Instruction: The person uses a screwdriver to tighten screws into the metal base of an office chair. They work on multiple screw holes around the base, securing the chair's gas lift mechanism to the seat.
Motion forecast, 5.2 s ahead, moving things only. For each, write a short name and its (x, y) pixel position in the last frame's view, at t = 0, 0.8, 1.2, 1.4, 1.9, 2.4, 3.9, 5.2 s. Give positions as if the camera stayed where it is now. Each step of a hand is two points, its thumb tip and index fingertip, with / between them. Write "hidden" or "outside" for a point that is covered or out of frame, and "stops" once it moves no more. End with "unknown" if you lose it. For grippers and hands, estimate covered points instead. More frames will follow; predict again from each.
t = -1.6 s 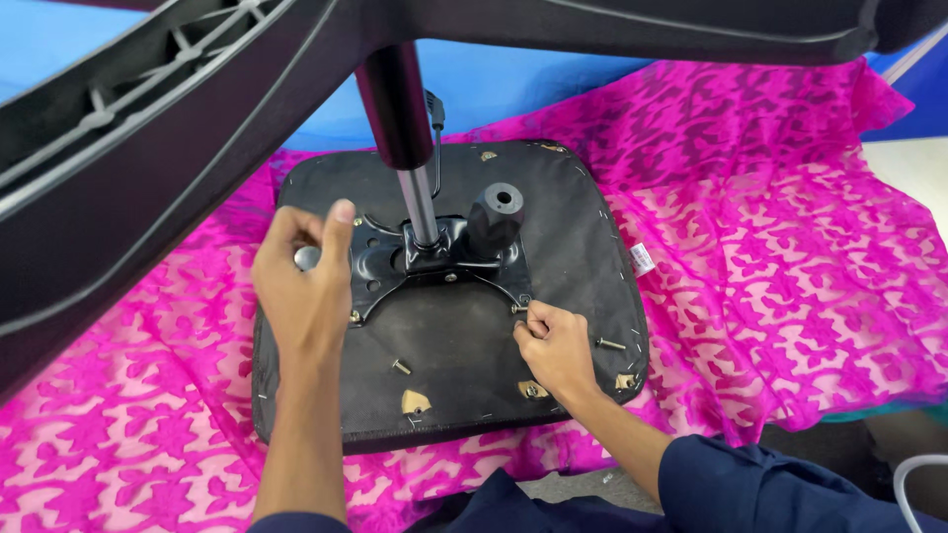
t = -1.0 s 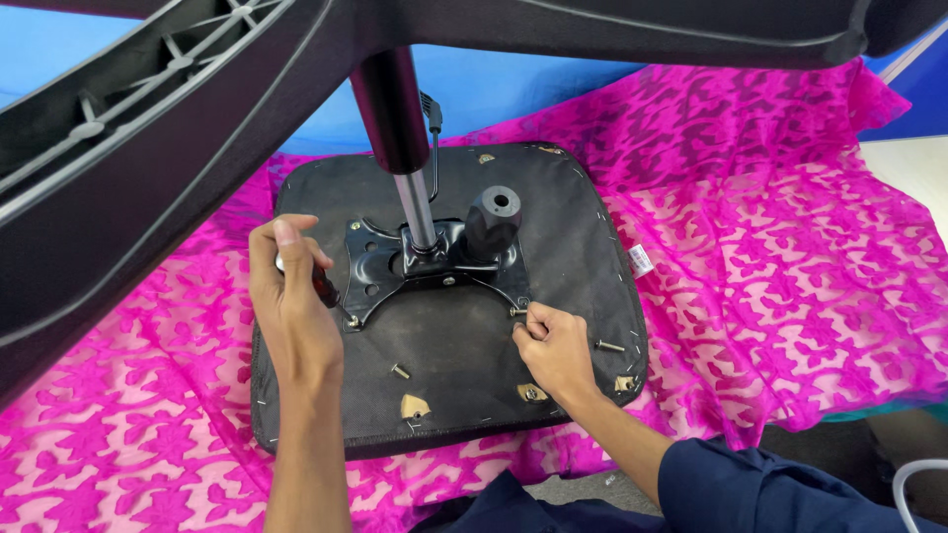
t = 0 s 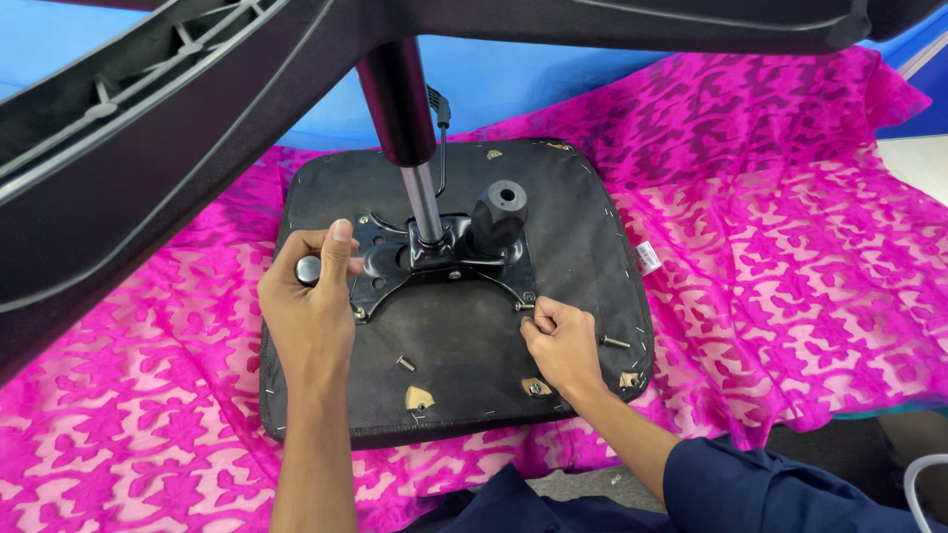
red and black screwdriver: (311, 274) (339, 259) (351, 256) (354, 255) (314, 254) (319, 277) (333, 276) (324, 269)
left hand: (342, 220)/(353, 247) (358, 240)/(342, 238) (375, 242)/(354, 240) (379, 241)/(357, 235) (332, 230)/(318, 221) (282, 228)/(300, 215) (322, 236)/(324, 224) (310, 219)/(304, 211)
right hand: (527, 322)/(557, 336) (539, 350)/(542, 326) (546, 346)/(550, 322) (563, 338)/(572, 328) (546, 348)/(557, 318) (564, 344)/(555, 323) (540, 347)/(525, 331) (496, 333)/(495, 291)

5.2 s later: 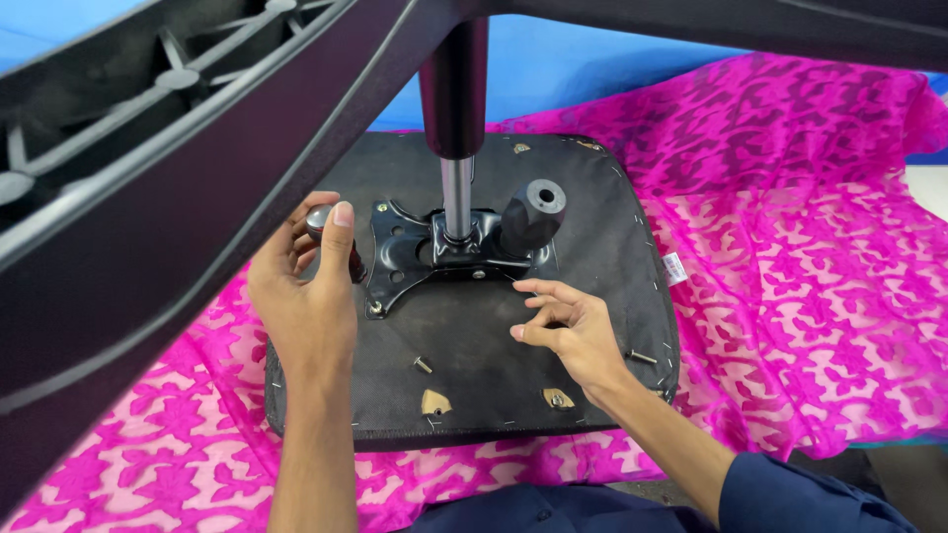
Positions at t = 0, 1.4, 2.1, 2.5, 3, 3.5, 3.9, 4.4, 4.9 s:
red and black screwdriver: (353, 262) (309, 251) (335, 242) (347, 254) (350, 248) (369, 260) (360, 266) (345, 267) (342, 276)
silver screw: (376, 308) (373, 295) (387, 305) hidden hidden hidden (384, 315) (383, 322) (374, 330)
left hand: (343, 207)/(334, 198) (344, 195)/(346, 238) (378, 189)/(376, 237) (390, 198)/(381, 252) (372, 221)/(386, 246) (337, 220)/(376, 223) (337, 207)/(329, 218) (315, 199)/(330, 189) (310, 207)/(338, 210)
right hand: (516, 336)/(515, 292) (516, 346)/(517, 336) (517, 346)/(520, 336) (517, 347)/(520, 339) (516, 345)/(519, 335) (516, 345)/(516, 338) (518, 349)/(518, 345) stops

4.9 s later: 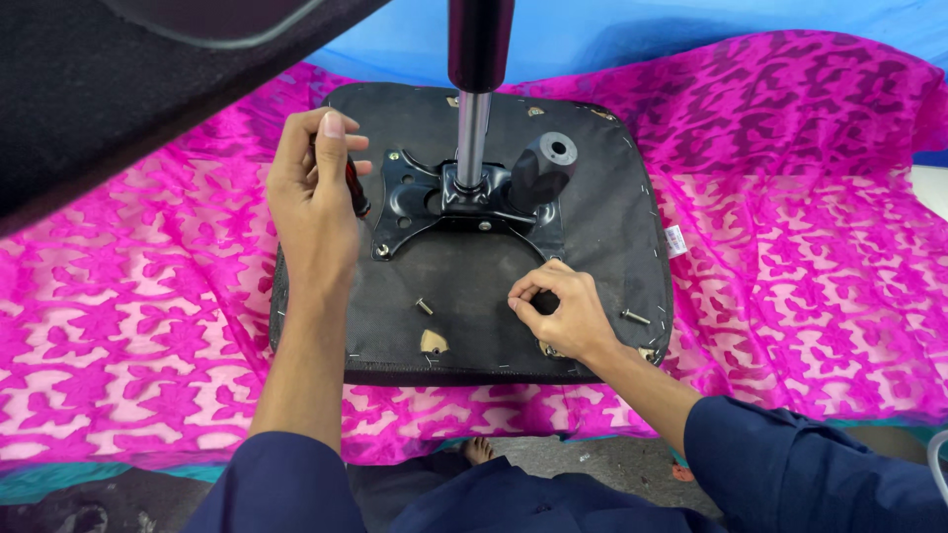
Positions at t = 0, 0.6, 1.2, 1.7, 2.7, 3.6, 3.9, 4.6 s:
red and black screwdriver: (355, 192) (366, 178) (368, 150) (367, 157) (345, 212) (314, 197) (332, 179) (383, 138)
left hand: (331, 116)/(356, 129) (337, 121)/(374, 126) (404, 128)/(382, 120) (416, 114)/(403, 148) (317, 126)/(322, 184) (339, 137)/(343, 193) (362, 130)/(361, 172) (418, 122)/(374, 132)

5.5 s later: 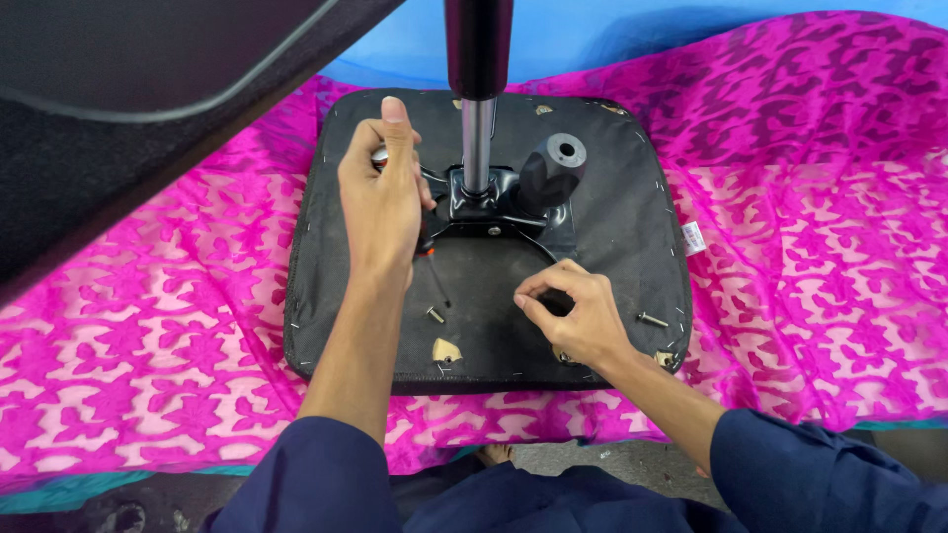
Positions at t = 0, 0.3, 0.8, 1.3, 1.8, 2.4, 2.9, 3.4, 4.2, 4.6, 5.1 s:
red and black screwdriver: (422, 237) (469, 227) (504, 247) (481, 285) (479, 288) (480, 290) (479, 291) (477, 293) (476, 299) (481, 291) (482, 291)
left hand: (391, 106)/(419, 153) (381, 135)/(424, 151) (385, 232)/(377, 222) (389, 257)/(383, 255) (383, 237)/(373, 259) (391, 255)/(391, 252) (387, 238)/(378, 255) (398, 255)/(384, 264) (392, 252)/(386, 253) (394, 242)/(381, 256) (401, 237)/(377, 270)
right hand: (521, 301)/(521, 296) (496, 276)/(488, 255) (518, 283)/(546, 321) (509, 303)/(542, 327) stops

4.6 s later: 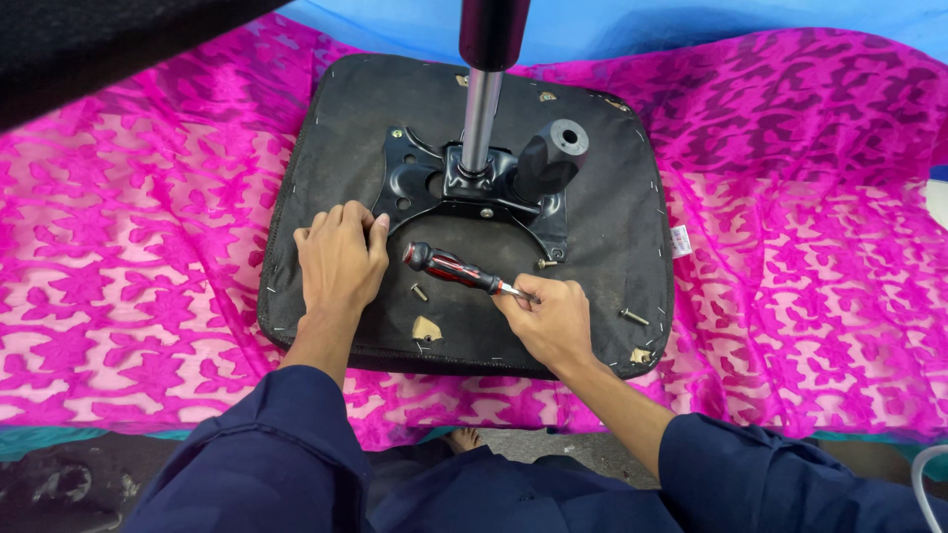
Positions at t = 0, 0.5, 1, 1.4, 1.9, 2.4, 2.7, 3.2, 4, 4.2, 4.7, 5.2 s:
left hand: (383, 216)/(368, 229) (391, 211)/(363, 243) (381, 229)/(371, 229) (380, 216)/(367, 235) (386, 233)/(378, 221) (381, 234)/(382, 223) (385, 230)/(372, 234) (381, 212)/(367, 239) (382, 228)/(380, 226) (385, 227)/(374, 232) (382, 213)/(369, 237) (387, 239)/(380, 225)

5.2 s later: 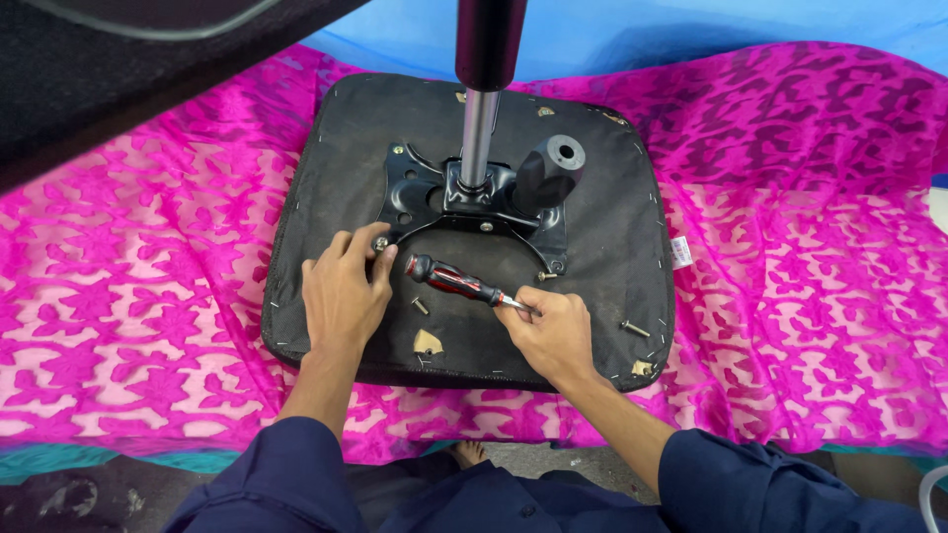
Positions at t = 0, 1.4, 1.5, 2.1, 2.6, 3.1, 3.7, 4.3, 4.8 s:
left hand: (389, 249)/(383, 236) (381, 227)/(367, 247) (382, 225)/(368, 247) (390, 241)/(372, 235) (387, 235)/(369, 246) (384, 222)/(372, 247) (388, 235)/(378, 239) (387, 234)/(368, 248) (384, 228)/(368, 251)

